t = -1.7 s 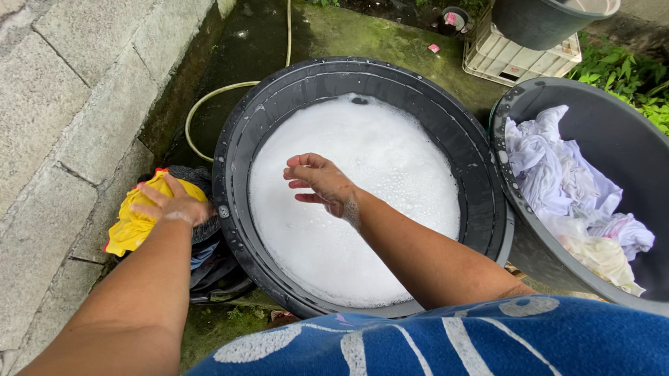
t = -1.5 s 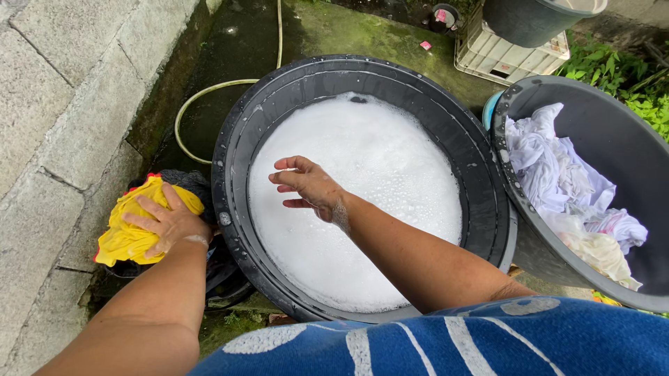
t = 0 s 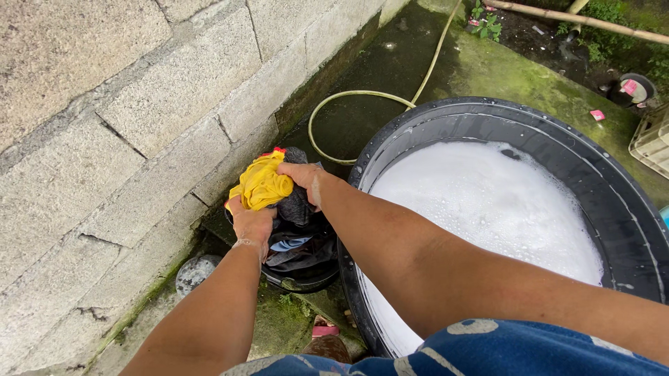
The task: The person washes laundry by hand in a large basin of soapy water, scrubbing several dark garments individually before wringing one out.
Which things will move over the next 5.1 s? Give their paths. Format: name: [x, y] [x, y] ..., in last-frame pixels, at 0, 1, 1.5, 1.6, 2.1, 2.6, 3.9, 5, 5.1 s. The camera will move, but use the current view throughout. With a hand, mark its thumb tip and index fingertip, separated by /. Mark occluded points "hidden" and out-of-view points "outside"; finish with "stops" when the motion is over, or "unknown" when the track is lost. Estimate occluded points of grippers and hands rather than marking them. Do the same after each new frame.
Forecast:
yellow garment with red trim: [263, 182] [245, 171] [386, 50] [482, 51] [455, 204] [434, 194] [428, 226] [456, 200] [438, 192]
dark grey heathered garment: [296, 198] [284, 194] [444, 122] [526, 132] [488, 251] [494, 225] [493, 231] stops
black garment: hidden hidden [327, 182] [371, 170] [358, 192] [347, 186] [410, 247] stops
left hand: [276, 208]/[242, 191] [261, 196]/[229, 183] [396, 89]/[340, 28] [475, 95]/[433, 23] [453, 243]/[440, 190] [375, 201]/[383, 185] [439, 203]/[431, 187] [450, 164]/[449, 172] [431, 160]/[424, 161]
right hand: [275, 172]/[291, 178] [266, 152]/[266, 166] [469, 20]/[425, 26] [598, 1]/[519, 10] [490, 209]/[506, 214] [410, 219]/[425, 195] [433, 233]/[449, 207] [480, 175]/[490, 167] [462, 176]/[468, 157]

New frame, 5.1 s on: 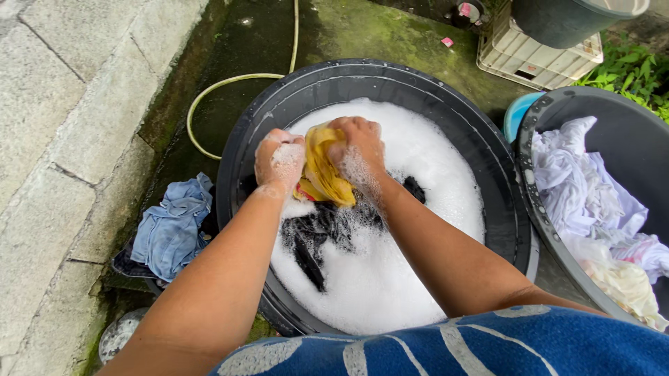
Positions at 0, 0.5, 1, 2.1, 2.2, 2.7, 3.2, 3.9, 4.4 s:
dark grey heathered garment: [355, 214] [355, 214] [355, 214] [355, 214] [355, 214] [355, 214] [366, 219] [374, 222] hidden
blue denim garment: [172, 228] [172, 228] [132, 229] [70, 198] [33, 175] outside [378, 150] [359, 146] [359, 146]
dark brown garment: hidden hidden hidden [146, 239] [129, 220] [257, 92] [384, 215] [402, 177] [402, 177]
left hand: [301, 139]/[296, 141] [211, 208]/[144, 196] [194, 243]/[130, 225] [114, 241]/[63, 231] [92, 229]/[18, 215] [230, 56]/outside [373, 240]/[330, 173] [337, 213]/[320, 178] [322, 217]/[306, 216]
right hand: [332, 147]/[331, 126] [160, 176]/[163, 137] [109, 184]/[140, 166] [94, 178]/[93, 167] [55, 154]/[71, 133] outside [397, 167]/[435, 133] [376, 234]/[382, 205] [373, 271]/[366, 249]

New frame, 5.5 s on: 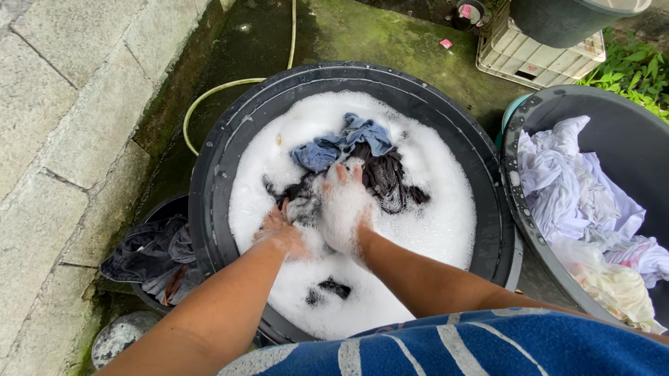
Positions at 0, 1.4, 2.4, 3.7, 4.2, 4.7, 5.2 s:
dark grey heathered garment: [303, 204] [315, 224] [354, 220] [396, 226] [334, 233] [384, 253] [442, 194]
left hand: [314, 249]/[289, 205] [354, 243]/[346, 219] [360, 157]/[328, 156] [398, 181]/[402, 189] [372, 199]/[364, 206] [402, 146]/[426, 162] [440, 96]/[450, 112]
right hand: [322, 216]/[325, 179] [360, 248]/[361, 249] [363, 170]/[365, 180] [417, 163]/[416, 183] [404, 204]/[393, 203] [398, 151]/[403, 147] [482, 136]/[482, 158]

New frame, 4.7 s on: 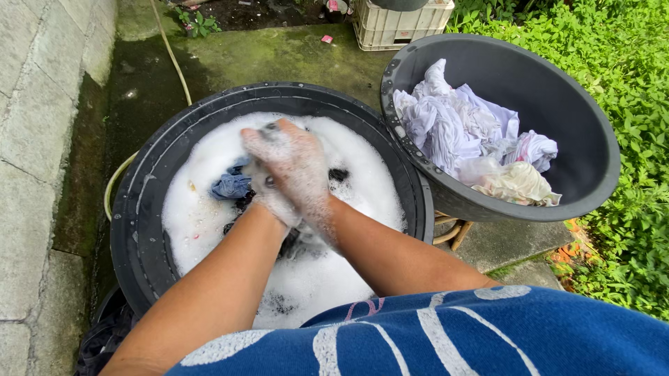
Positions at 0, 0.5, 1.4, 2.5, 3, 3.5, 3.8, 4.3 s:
dark grey heathered garment: [284, 225] [305, 158] [307, 209] [271, 177] [273, 194] [269, 210] [289, 183] [258, 170]
left hand: [269, 134]/[301, 139] [262, 83]/[285, 93] [270, 137]/[288, 149] [253, 119]/[256, 138] [278, 160]/[253, 165] [261, 120]/[272, 133] [255, 171]/[234, 161] [219, 90]/[217, 84]
right hand: [258, 139]/[268, 134] [329, 102]/[343, 119] [272, 132]/[283, 129] [303, 122]/[294, 123] [287, 136]/[285, 145] [241, 141]/[238, 132] [354, 97]/[352, 94] [291, 177]/[287, 163]

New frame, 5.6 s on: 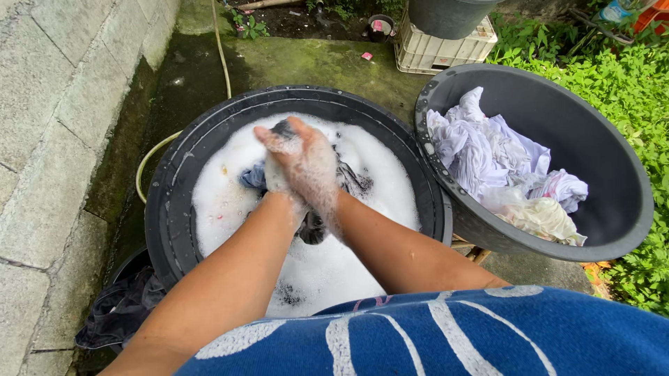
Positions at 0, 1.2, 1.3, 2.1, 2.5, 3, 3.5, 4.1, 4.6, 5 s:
dark grey heathered garment: [308, 214] [402, 205] [416, 203] [411, 208] [414, 206] [414, 204] [414, 209] [414, 210] [409, 212] [403, 203]
lavender-white garment: [470, 151] [470, 151] [470, 151] [461, 152] [474, 151] [508, 86] [487, 104] stops
cream garment with pink patch: [538, 217] [538, 217] [538, 217] [538, 217] [538, 217] [538, 217] [518, 212] [523, 171] [558, 151] [558, 151]
left hand: [298, 132]/[290, 131] [442, 134]/[424, 144] [460, 137]/[435, 140] [466, 174]/[424, 159] [468, 173]/[425, 154] [468, 174]/[424, 156] [470, 176]/[424, 160] [468, 172]/[423, 158] [465, 172]/[419, 157] [464, 175]/[417, 158]
right hand: [258, 136]/[290, 121] [438, 133]/[449, 136] [450, 138]/[460, 141] [454, 175]/[491, 173] [489, 157]/[498, 151] [574, 36]/[578, 31] [506, 172]/[531, 151] [556, 140]/[560, 141] [492, 150]/[527, 123] [473, 160]/[490, 143]

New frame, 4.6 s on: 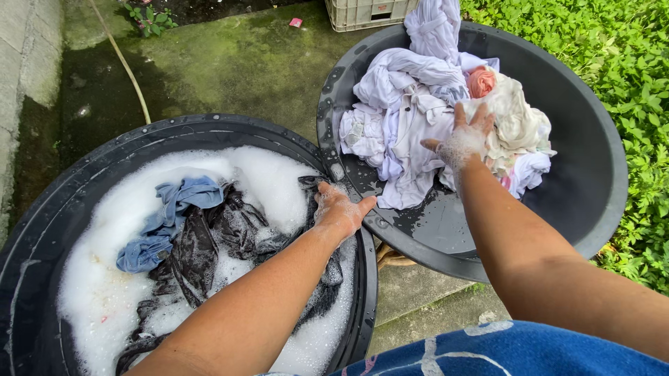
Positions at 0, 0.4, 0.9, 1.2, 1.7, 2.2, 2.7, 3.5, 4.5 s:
dark grey heathered garment: [314, 266] [305, 255] [298, 252] [299, 255] [287, 294] [245, 301] [192, 310] [160, 288] [199, 291]
left hand: [375, 202]/[323, 186] [375, 204]/[321, 187] [373, 205]/[316, 187] [374, 206]/[319, 189] [335, 234]/[317, 217] [236, 296]/[229, 283] [153, 262]/[183, 262] [117, 220]/[140, 229] [148, 271]/[158, 264]
right hand: [424, 148]/[461, 105] [406, 161]/[426, 133] [413, 178]/[417, 175] [402, 184]/[411, 178] [299, 190]/[294, 175] [248, 310]/[254, 275] [169, 257]/[181, 260] [148, 194]/[171, 202] [227, 269]/[228, 260]

